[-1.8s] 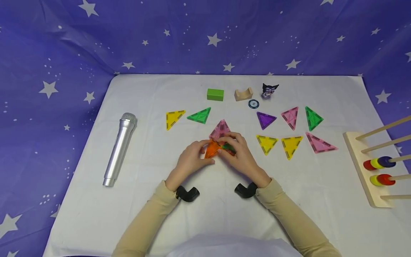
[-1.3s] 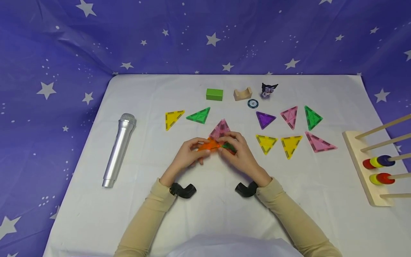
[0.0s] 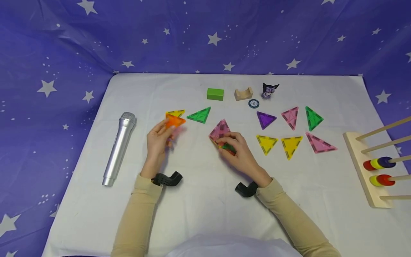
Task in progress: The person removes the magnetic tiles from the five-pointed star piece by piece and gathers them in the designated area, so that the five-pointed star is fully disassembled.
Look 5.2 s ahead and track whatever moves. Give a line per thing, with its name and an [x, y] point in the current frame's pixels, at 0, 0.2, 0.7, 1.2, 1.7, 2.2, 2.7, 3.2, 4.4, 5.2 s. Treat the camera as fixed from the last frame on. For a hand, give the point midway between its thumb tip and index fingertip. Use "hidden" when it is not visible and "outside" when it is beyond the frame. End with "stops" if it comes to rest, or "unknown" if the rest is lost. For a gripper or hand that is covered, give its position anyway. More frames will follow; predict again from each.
orange triangular magnetic tile: [175, 121] [155, 113] [155, 119] stops
pink triangular magnetic tile: [217, 132] [217, 132] [217, 132] [217, 132] [216, 133] [213, 135] [209, 138] [210, 137] [203, 133] [182, 142]
pink triangular magnetic tile: [225, 128] [225, 128] [225, 128] [225, 128] [225, 128] [221, 133] [219, 135] [219, 134] [214, 138] [216, 140]
left hand: [172, 122] [154, 114] [159, 119] [210, 131] [216, 138] [215, 139] [210, 139] [209, 138] [202, 135] [183, 138]

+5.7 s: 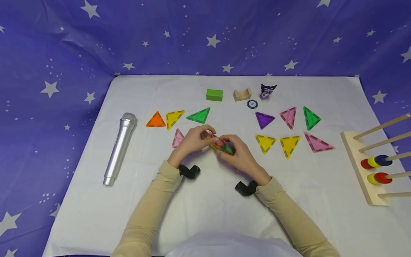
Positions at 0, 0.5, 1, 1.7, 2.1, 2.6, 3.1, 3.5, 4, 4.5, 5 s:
pink triangular magnetic tile: [216, 141] [218, 143] [218, 144] [218, 142] [214, 137] [213, 137] [215, 137] [214, 138] [163, 140] [152, 145] [152, 146]
yellow triangular magnetic tile: [215, 146] [214, 146] [214, 149] [213, 149] [216, 148] [214, 150] [214, 155] stops
left hand: [215, 137] [214, 138] [215, 141] [216, 141] [212, 139] [210, 138] [212, 139] [211, 140] [162, 137] [149, 143] [206, 156]

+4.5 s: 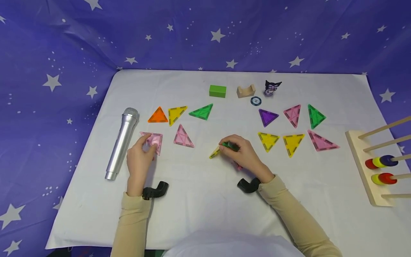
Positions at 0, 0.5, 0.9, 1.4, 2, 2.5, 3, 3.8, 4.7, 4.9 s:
yellow triangular magnetic tile: [215, 153] [216, 152] [214, 146] [217, 142] [205, 131] stops
pink triangular magnetic tile: [238, 166] [238, 166] [238, 166] [238, 166] [238, 166] [238, 166] [234, 164] [232, 161] [236, 149] [237, 119]
green triangular magnetic tile: [229, 146] [229, 145] [229, 146] [230, 147] [231, 146] [230, 146] [231, 147] [230, 147] [226, 154] [226, 153]
left hand: [151, 139] [208, 153] [216, 145] [213, 141] [205, 131] [216, 137] [221, 144] [221, 145] [218, 152] [218, 152]
right hand: [219, 147] [219, 147] [219, 147] [221, 147] [222, 146] [222, 146] [222, 149] [237, 164] [241, 146] [240, 119]

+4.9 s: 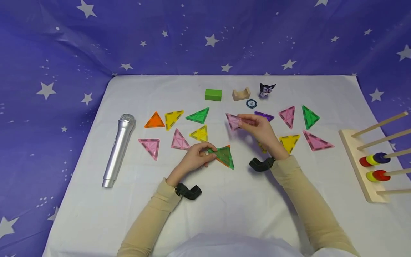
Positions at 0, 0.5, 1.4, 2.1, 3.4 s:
pink triangular magnetic tile: [234, 121] [227, 115] stops
green triangular magnetic tile: [223, 156] [223, 156] [222, 156] [223, 158] [229, 149]
orange triangular magnetic tile: [223, 156] [223, 156] [223, 157] [223, 157] [219, 163]
right hand: [237, 121] [230, 114] [229, 162] [229, 164] [237, 156]

